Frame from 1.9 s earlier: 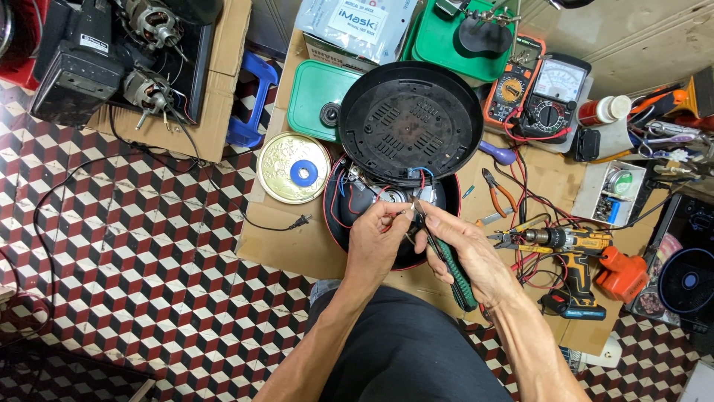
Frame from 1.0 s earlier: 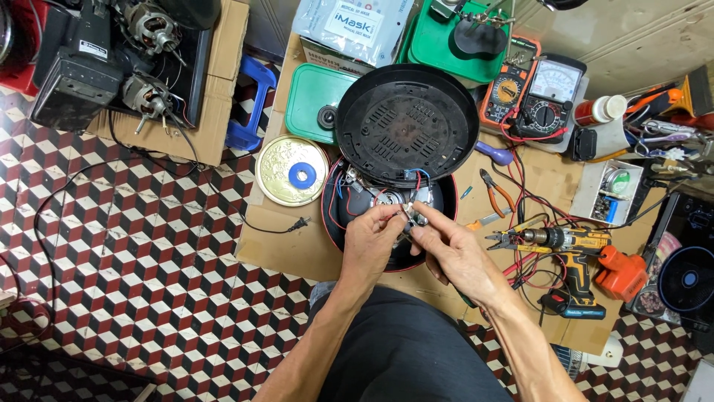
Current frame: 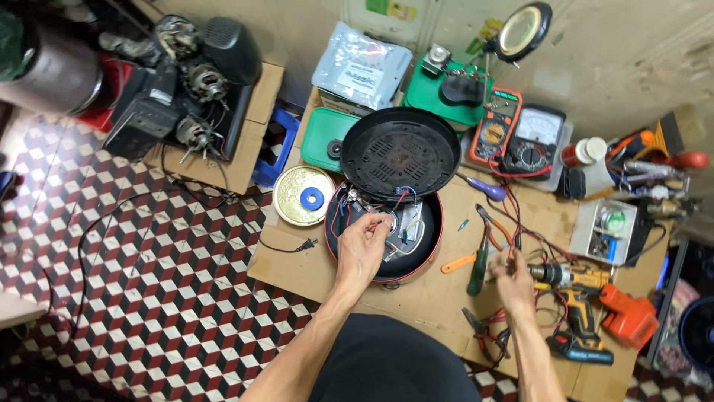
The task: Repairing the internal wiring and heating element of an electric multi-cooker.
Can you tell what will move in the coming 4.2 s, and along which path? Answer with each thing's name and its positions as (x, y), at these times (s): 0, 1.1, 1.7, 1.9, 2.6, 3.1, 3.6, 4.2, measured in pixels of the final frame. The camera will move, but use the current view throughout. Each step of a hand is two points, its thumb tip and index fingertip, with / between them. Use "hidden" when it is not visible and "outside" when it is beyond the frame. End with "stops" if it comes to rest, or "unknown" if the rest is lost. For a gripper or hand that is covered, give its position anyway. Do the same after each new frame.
left hand: (388, 223)/(389, 220) (386, 232)/(396, 222) (380, 221)/(388, 212) (379, 217)/(384, 209) (371, 211)/(375, 213) (366, 212)/(373, 213) (354, 209)/(359, 206) (374, 206)/(379, 195)
right hand: (491, 263)/(515, 248) (419, 272)/(416, 259) (455, 220)/(450, 214) (469, 182)/(466, 191) (432, 248)/(423, 240) (413, 244)/(417, 235) (450, 266)/(434, 278) (464, 227)/(476, 232)

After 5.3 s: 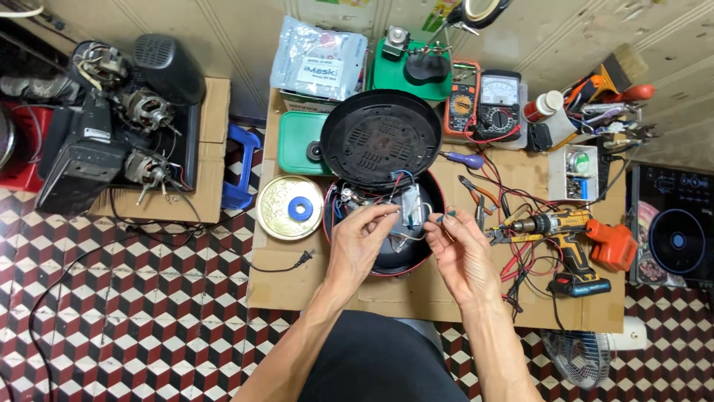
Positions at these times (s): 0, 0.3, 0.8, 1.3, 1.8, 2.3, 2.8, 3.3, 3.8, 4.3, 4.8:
small blue wire sleeve: (448, 214) (437, 208) (436, 212) (436, 214) (412, 232) hidden hidden hidden hidden hidden hidden
white insulated wire: (422, 231) (417, 218) (418, 221) (417, 223) (435, 215) (434, 211) (434, 208) (436, 209) (435, 210) (423, 225) (410, 241)
left hand: (394, 220)/(396, 208) (403, 222)/(403, 210) (409, 225)/(408, 216) (410, 227)/(409, 220) (400, 238)/(403, 228) (393, 231)/(393, 220) (385, 206)/(387, 206) (400, 210)/(405, 206) (400, 209)/(405, 207) (396, 211)/(399, 209) (399, 212)/(399, 210)
right hand: (449, 220)/(450, 209) (431, 211)/(437, 200) (431, 215)/(436, 205) (430, 218)/(435, 209) (429, 242)/(421, 232) (409, 224)/(405, 227) (397, 209)/(396, 218) (411, 212)/(401, 216) (409, 212)/(398, 218) (414, 207)/(405, 211) (411, 200)/(408, 209)

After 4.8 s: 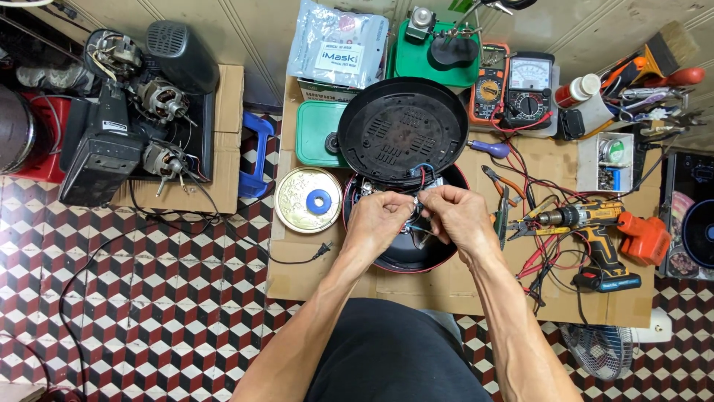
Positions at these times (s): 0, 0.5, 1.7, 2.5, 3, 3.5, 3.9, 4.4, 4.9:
left hand: (411, 206)/(411, 204) (411, 207)/(413, 206) (401, 225)/(406, 218) (400, 222)/(403, 212) (408, 209)/(415, 205) (413, 203)/(416, 199) (415, 201)/(420, 197) (415, 203)/(416, 200) (412, 202)/(410, 195)
right hand: (423, 194)/(420, 202) (424, 194)/(421, 201) (437, 184)/(433, 187) (435, 185)/(430, 188) (431, 189)/(425, 192) stops

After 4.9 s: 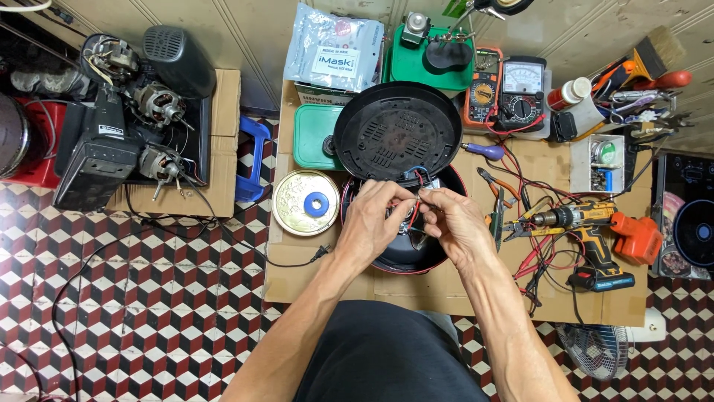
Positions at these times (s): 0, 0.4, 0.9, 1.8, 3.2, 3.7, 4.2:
red insulated wire: (415, 211) (410, 205) (408, 210) (397, 203) (395, 202) stops
right hand: (425, 192)/(424, 196) (427, 190)/(424, 191) (420, 190)/(419, 193) (417, 189)/(420, 193) (414, 188)/(411, 192) stops

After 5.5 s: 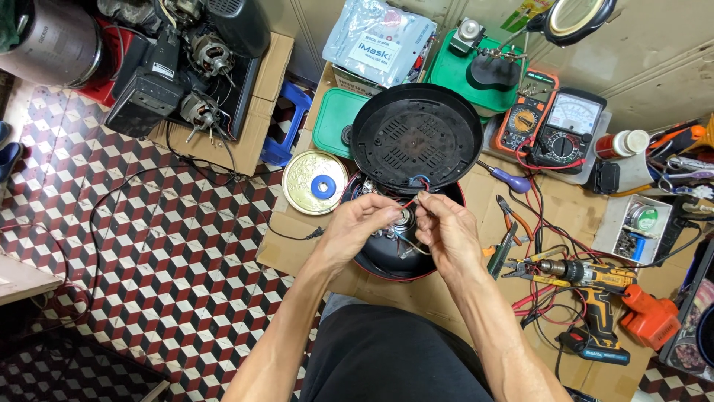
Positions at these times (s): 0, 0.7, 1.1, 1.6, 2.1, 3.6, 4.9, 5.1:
white insulated wire: (411, 246) (427, 253) (446, 233) (453, 234) (440, 234) stops
left hand: (393, 211)/(399, 207) (406, 239)/(406, 227) (423, 255)/(424, 236) (424, 258)/(426, 249) (415, 258)/(415, 250) (406, 256)/(413, 247) stops
right hand: (424, 196)/(422, 201) (458, 232)/(448, 232) (441, 246)/(433, 252) (448, 245)/(439, 250) (432, 254)/(427, 251) stops

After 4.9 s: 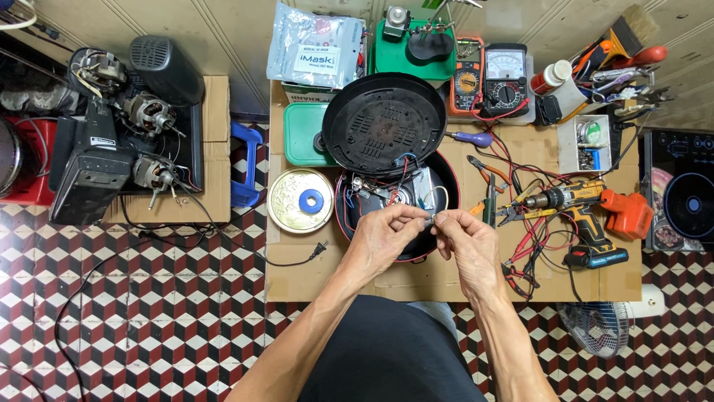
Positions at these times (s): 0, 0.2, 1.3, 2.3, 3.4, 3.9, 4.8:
green-handled pliers: (490, 207) (490, 207) (501, 208) (448, 226) (449, 220) (442, 210) (450, 245)
white insulated wire: (443, 195) (443, 196) (433, 203) (418, 219) (419, 218) (424, 217) (419, 222)
left hand: (419, 223)/(424, 215) (422, 224)/(427, 217) (419, 195)/(420, 191) (417, 207)/(423, 201) (415, 205)/(420, 200) (422, 204)/(428, 195) (420, 199)/(430, 197)
right hand: (442, 217)/(434, 222) (444, 217)/(436, 221) (510, 200)/(503, 191) (430, 223)/(440, 190) (431, 215)/(439, 185) (436, 211)/(434, 189) (448, 210)/(434, 195)

